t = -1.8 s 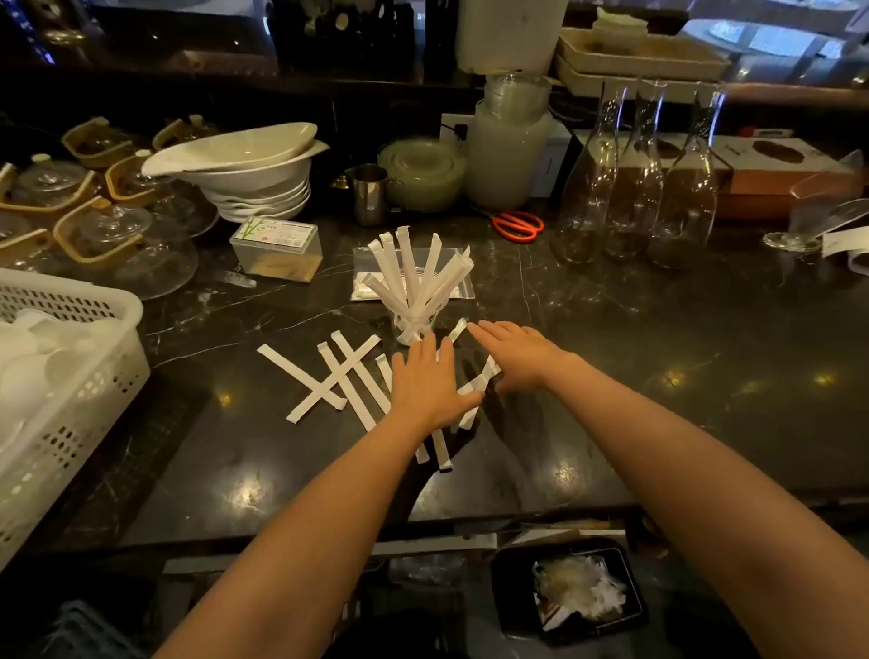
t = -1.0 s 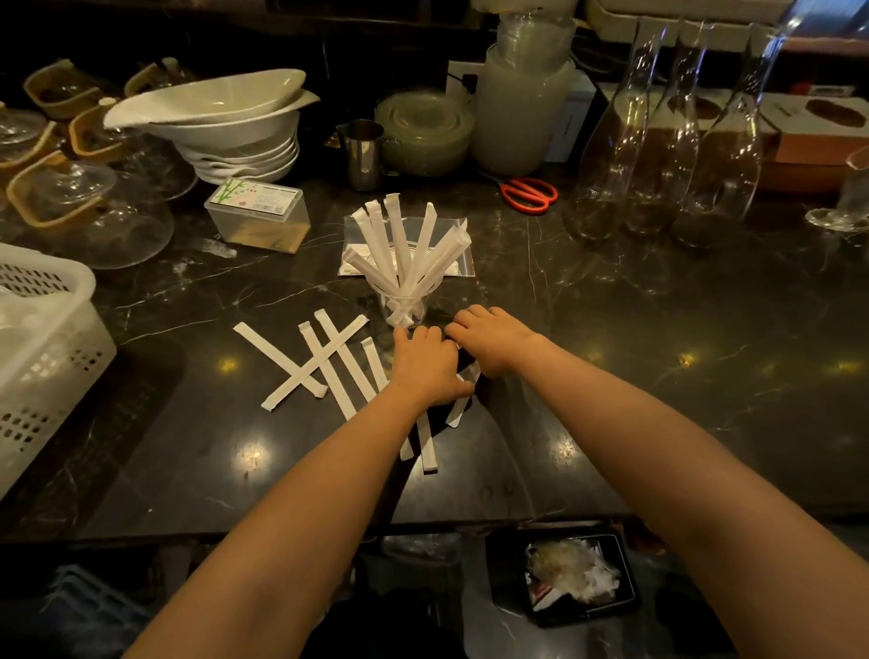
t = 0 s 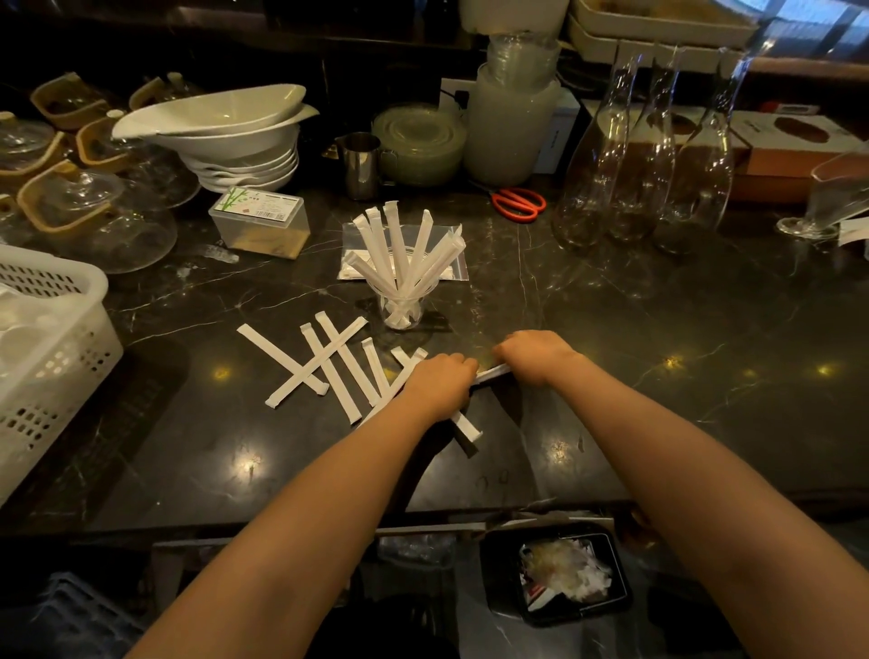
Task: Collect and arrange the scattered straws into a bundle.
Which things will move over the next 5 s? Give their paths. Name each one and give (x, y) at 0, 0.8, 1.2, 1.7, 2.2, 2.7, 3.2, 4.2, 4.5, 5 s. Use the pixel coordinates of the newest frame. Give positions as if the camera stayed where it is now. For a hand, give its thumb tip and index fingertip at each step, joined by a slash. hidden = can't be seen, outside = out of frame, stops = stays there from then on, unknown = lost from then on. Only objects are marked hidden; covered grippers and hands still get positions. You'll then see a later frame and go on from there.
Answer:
bundle of paper-wrapped straws: (434, 385) (418, 311) (318, 339) (288, 383) (289, 391) (330, 377) (329, 363) (315, 353) (294, 313) (273, 299)
left hand: (466, 380)/(464, 366) (418, 304)/(426, 294) (349, 305)/(360, 327) (308, 355)/(325, 383) (311, 371)/(324, 387) (342, 379)/(338, 380) (342, 384)/(354, 387) (353, 336)/(357, 350) (327, 269)/(337, 281) (265, 243)/(273, 267)
right hand: (514, 363)/(502, 359) (448, 343)/(444, 342) (330, 375)/(313, 355) (297, 420)/(285, 405) (377, 379)/(423, 353) (353, 389)/(407, 357) (369, 378)/(377, 364) (391, 330)/(395, 339) (353, 316)/(345, 322) (301, 330)/(299, 345)

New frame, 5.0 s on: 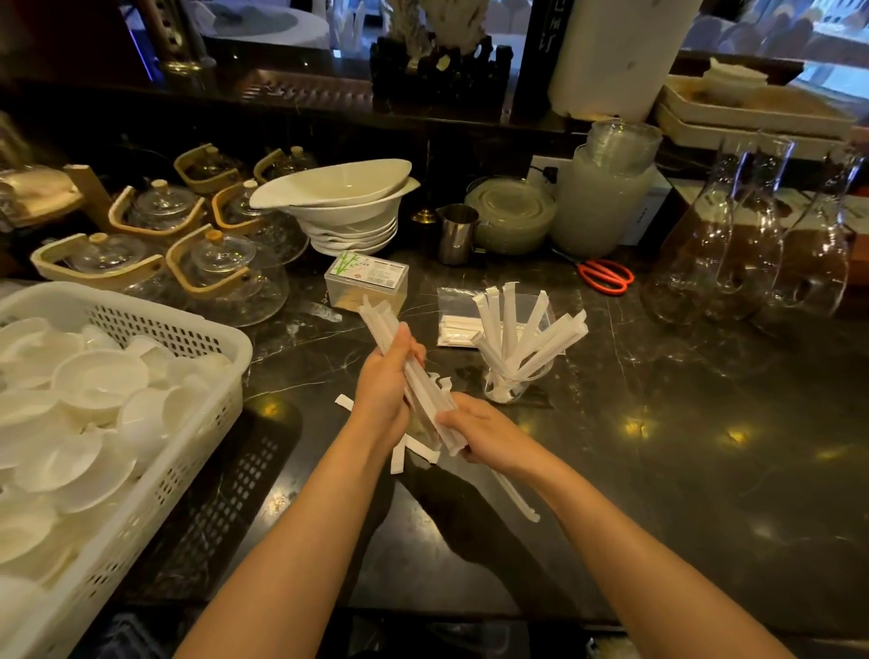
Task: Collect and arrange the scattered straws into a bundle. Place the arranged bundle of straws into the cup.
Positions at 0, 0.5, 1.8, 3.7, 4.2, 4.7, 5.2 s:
bundle of paper-wrapped straws: (415, 380) (396, 406) (317, 455) (473, 434) (479, 423) (488, 385) (548, 278)
left hand: (407, 323)/(418, 349) (399, 352)/(425, 362) (327, 400)/(328, 421) (476, 445)/(470, 414) (485, 448)/(484, 422) (500, 421)/(512, 393) (554, 291)/(563, 241)
right hand: (434, 411)/(431, 425) (415, 331)/(394, 338) (381, 431)/(389, 408) (441, 423)/(435, 409) (442, 402)/(457, 415) (460, 346)/(463, 363) (530, 229)/(524, 242)

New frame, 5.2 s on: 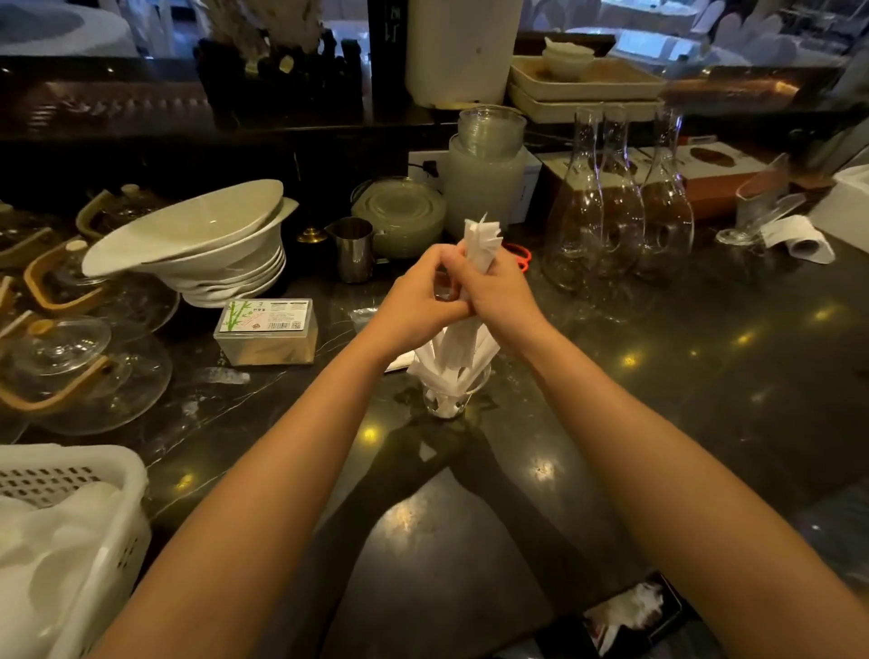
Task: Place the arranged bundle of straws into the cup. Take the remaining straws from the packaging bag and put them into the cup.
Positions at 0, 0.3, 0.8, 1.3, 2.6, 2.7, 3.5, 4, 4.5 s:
bundle of paper-wrapped straws: (468, 292) (458, 325) (450, 350) (450, 359) (441, 352) stops
clear plastic zip bag: (401, 340) (401, 340) (401, 340) (401, 340) (401, 340) (401, 340) (421, 321) (423, 305) (409, 204)
bundle of paper-wrapped straws: (406, 359) (406, 359) (406, 359) (406, 359) (406, 359) (406, 359) (420, 347) (424, 328) (409, 235)
left hand: (479, 305)/(473, 250) (473, 320)/(465, 273) (451, 322)/(449, 289) (435, 325)/(451, 310) (402, 268)/(402, 253) (396, 266)/(396, 250) (384, 335)/(363, 328) (376, 320)/(378, 317) (338, 199)/(334, 210)
right hand: (440, 247)/(437, 262) (437, 279)/(431, 275) (434, 308)/(434, 287) (469, 317)/(448, 304) (464, 277)/(455, 247) (467, 262)/(460, 235) (473, 327)/(483, 323) (471, 307)/(478, 306) (475, 202)/(475, 212)

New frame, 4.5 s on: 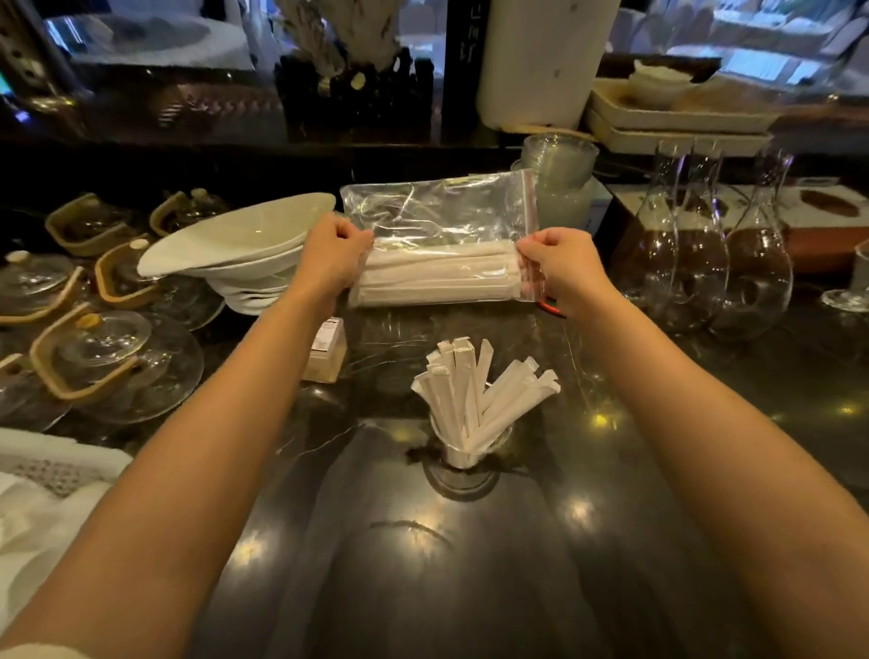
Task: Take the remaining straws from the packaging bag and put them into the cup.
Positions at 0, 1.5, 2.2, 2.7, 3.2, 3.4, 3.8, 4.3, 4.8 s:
clear plastic zip bag: (441, 240) outside outside outside outside outside outside outside outside
bundle of paper-wrapped straws: (439, 273) (449, 653) outside outside outside outside (445, 633) (457, 618) (429, 610)
left hand: (372, 227)/(363, 240) (468, 541)/(473, 599) (494, 547)/(513, 600) (483, 548)/(498, 606) (465, 536)/(482, 579) (469, 538)/(482, 583) (427, 553)/(433, 596) (365, 534)/(367, 593) (438, 543)/(444, 594)
right hand: (519, 241)/(516, 254) (481, 555)/(512, 593) (446, 583)/(472, 613) (449, 551)/(487, 598) (453, 530)/(462, 560) (455, 528)/(459, 553) (467, 523)/(507, 561) (518, 517)/(530, 529) (461, 506)/(427, 476)

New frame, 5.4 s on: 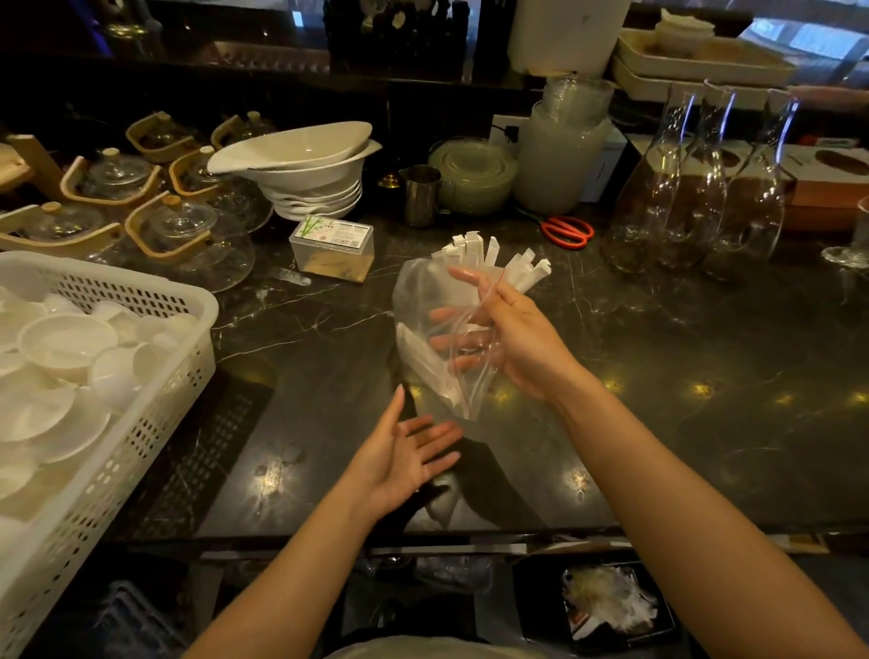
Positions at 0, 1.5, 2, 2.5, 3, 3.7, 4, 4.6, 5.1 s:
clear plastic zip bag: (445, 333) (494, 204) (496, 202) (503, 206) (514, 210) (498, 237) (496, 247) (499, 220) (508, 116)
bundle of paper-wrapped straws: (432, 367) (474, 194) (476, 213) (484, 253) (487, 267) (488, 271) (485, 282) stops
left hand: (406, 388)/(442, 414) (483, 206)/(475, 170) (484, 205)/(475, 167) (491, 192)/(495, 175) (483, 167)/(503, 165) (488, 228)/(495, 222) (488, 240)/(494, 233) (483, 203)/(491, 199) (476, 113)/(483, 116)
right hand: (471, 277)/(442, 268) (504, 244)/(502, 212) (505, 237)/(505, 209) (515, 239)/(511, 216) (518, 245)/(527, 239) (501, 231)/(507, 225) (497, 242)/(499, 235) (514, 214)/(519, 206) (543, 122)/(540, 113)

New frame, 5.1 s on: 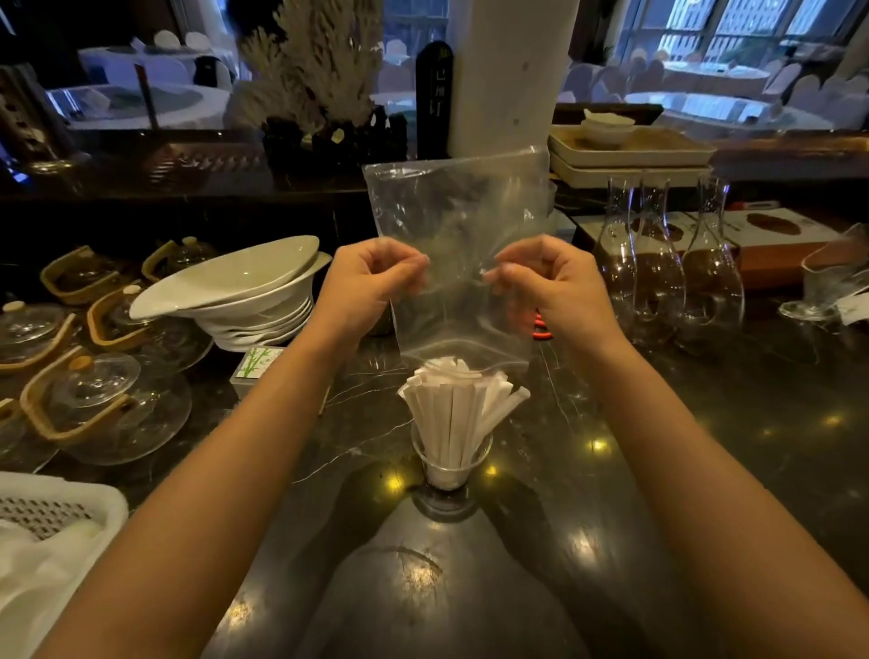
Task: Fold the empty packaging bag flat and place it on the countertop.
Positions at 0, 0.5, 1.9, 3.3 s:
clear plastic zip bag: (459, 261) (483, 268) (517, 269) (484, 358)
left hand: (423, 258)/(431, 264) (417, 227)/(430, 253) (457, 250)/(486, 253) (448, 333)/(448, 340)
right hand: (499, 262)/(495, 258) (542, 248)/(525, 250) (570, 255)/(548, 243) (506, 319)/(506, 333)

